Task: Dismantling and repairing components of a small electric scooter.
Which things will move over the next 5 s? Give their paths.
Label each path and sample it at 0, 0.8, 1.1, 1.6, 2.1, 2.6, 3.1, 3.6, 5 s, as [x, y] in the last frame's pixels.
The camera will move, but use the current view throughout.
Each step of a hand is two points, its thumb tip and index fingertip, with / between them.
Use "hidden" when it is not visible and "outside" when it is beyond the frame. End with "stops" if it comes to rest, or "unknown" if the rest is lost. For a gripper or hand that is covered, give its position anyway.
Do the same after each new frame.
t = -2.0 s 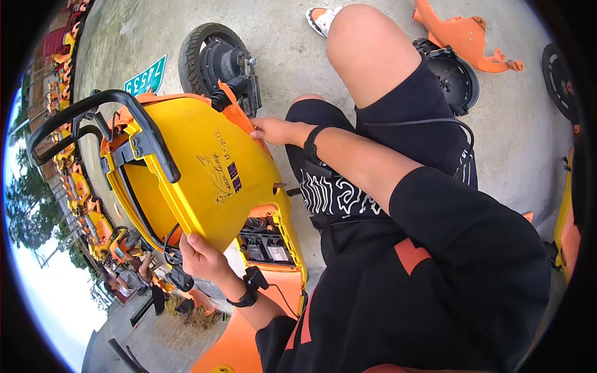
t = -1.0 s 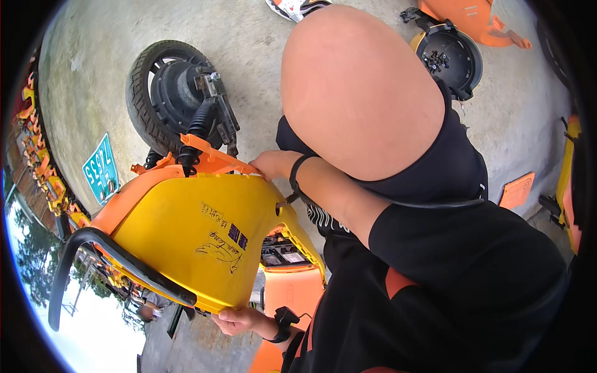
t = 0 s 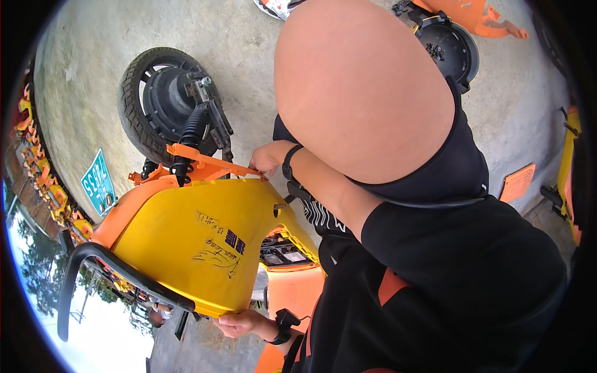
orange plastic trim strip: [211, 163] [210, 170] [212, 170] [216, 173] [211, 171] [221, 144] [210, 150] [209, 133] hidden
left hand: [218, 319]/[215, 308] [220, 322]/[215, 310] [221, 325]/[218, 313] [225, 328]/[218, 312] [223, 326]/[216, 310] [248, 319]/[239, 319] [292, 200]/[291, 192] [286, 195]/[276, 188] [292, 232]/[286, 228]
right hand: [260, 173]/[250, 173] [270, 193]/[245, 174] [271, 194]/[243, 172] [272, 192]/[250, 181] [263, 181]/[247, 178] [249, 174]/[241, 168] [229, 159]/[226, 164] [228, 156]/[222, 152] [204, 131]/[208, 128]

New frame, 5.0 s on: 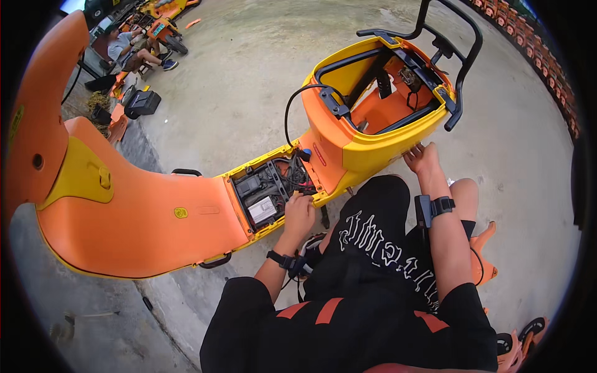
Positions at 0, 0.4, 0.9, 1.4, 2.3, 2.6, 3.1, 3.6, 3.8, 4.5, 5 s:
left hand: [308, 209]/[307, 203] [302, 218]/[291, 201] [301, 262]/[302, 257] [310, 286]/[321, 274] unknown
right hand: [422, 147]/[409, 147] [440, 121]/[430, 124] [444, 117]/[430, 114] [448, 120]/[438, 119] [449, 95]/[446, 89] [439, 96]/[436, 86] [455, 98]/[445, 96] [472, 105]/[460, 98] [470, 97]/[461, 94] [486, 95]/[478, 97] [484, 91]/[480, 92]

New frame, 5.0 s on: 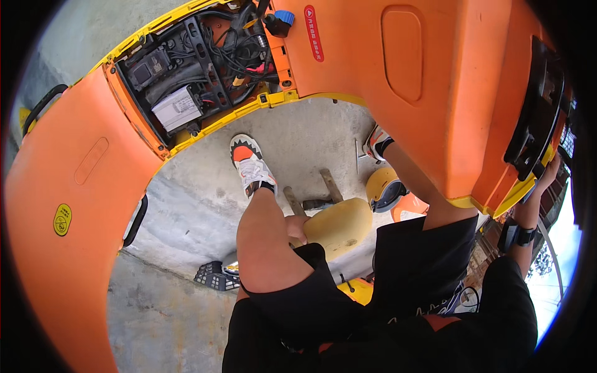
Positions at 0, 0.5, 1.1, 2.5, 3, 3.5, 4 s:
orange plastic trim strip: hidden hidden hidden [431, 57] [413, 53] [411, 51] [421, 52]
right hand: [549, 149]/[545, 140] [547, 145]/[541, 129] [546, 113]/[541, 97] [409, 80]/[411, 64] [406, 56]/[405, 46] [371, 64]/[384, 48] [377, 71]/[395, 52]

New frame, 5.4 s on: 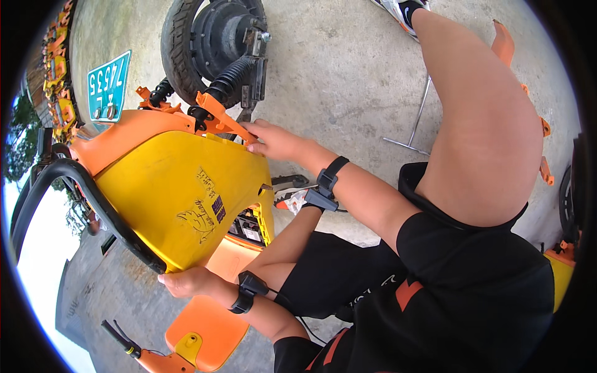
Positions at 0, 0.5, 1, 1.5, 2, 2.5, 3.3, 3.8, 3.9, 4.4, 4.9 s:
orange plastic trim strip: [225, 118] [225, 120] [234, 119] hidden hidden hidden [235, 89] hidden hidden hidden hidden
left hand: [159, 276]/[165, 256] [160, 272]/[165, 252] [166, 263]/[179, 250] [169, 241]/[184, 243] [162, 237]/[177, 233] [161, 238]/[179, 229] [164, 246]/[182, 235] [165, 240]/[185, 235] [166, 242]/[185, 236] [163, 236]/[183, 231] [164, 236]/[183, 231]
right hand: [251, 148]/[242, 126] [254, 146]/[246, 129] [254, 156]/[249, 126] [262, 150]/[255, 117] [255, 123]/[255, 91] [225, 82]/[226, 88] [245, 94]/[239, 93] [229, 92]/[239, 94] [229, 93]/[238, 95] [240, 96]/[234, 91] [253, 115]/[230, 101]

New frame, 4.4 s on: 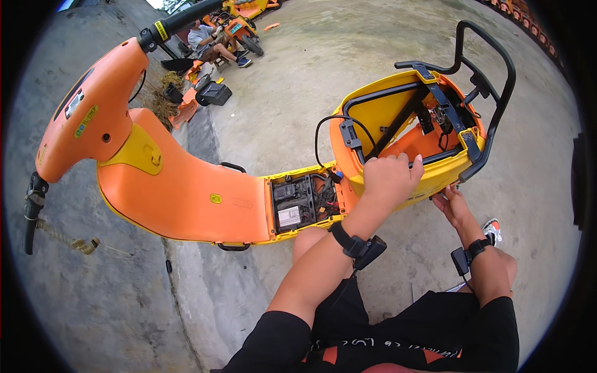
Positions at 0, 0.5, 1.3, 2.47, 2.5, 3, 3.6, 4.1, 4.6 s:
left hand: [417, 158]/[400, 169] [415, 157]/[401, 170] [416, 158]/[400, 171] [401, 147]/[378, 156] [402, 147]/[379, 156] [396, 143]/[366, 153] [398, 141]/[368, 151] [405, 151]/[384, 159] [419, 160]/[400, 172]
right hand: [445, 188]/[440, 182] [437, 199]/[437, 181] [435, 194]/[433, 175] [430, 186]/[426, 178] [430, 186]/[426, 178] [430, 181]/[428, 184] [422, 190]/[425, 184] [425, 194]/[420, 182] [418, 209]/[413, 187]

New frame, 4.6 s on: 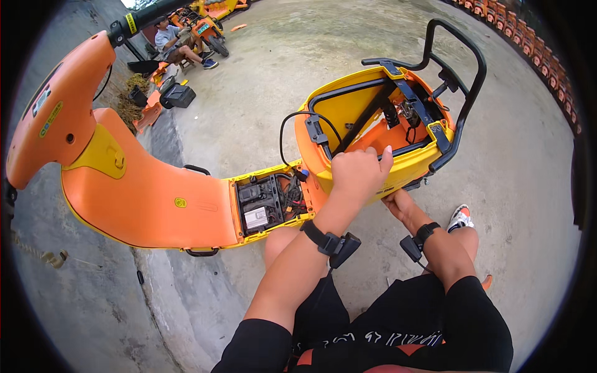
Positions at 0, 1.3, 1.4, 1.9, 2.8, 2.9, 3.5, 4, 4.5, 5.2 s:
left hand: [385, 150]/[365, 164] [388, 148]/[371, 163] [389, 150]/[372, 164] [392, 146]/[377, 163] [389, 147]/[370, 161] [388, 148]/[369, 162] [382, 147]/[364, 164] [384, 147]/[364, 162] [381, 147]/[362, 163] [376, 143]/[355, 156]
right hand: [387, 200]/[380, 179] [378, 181]/[367, 178] stops

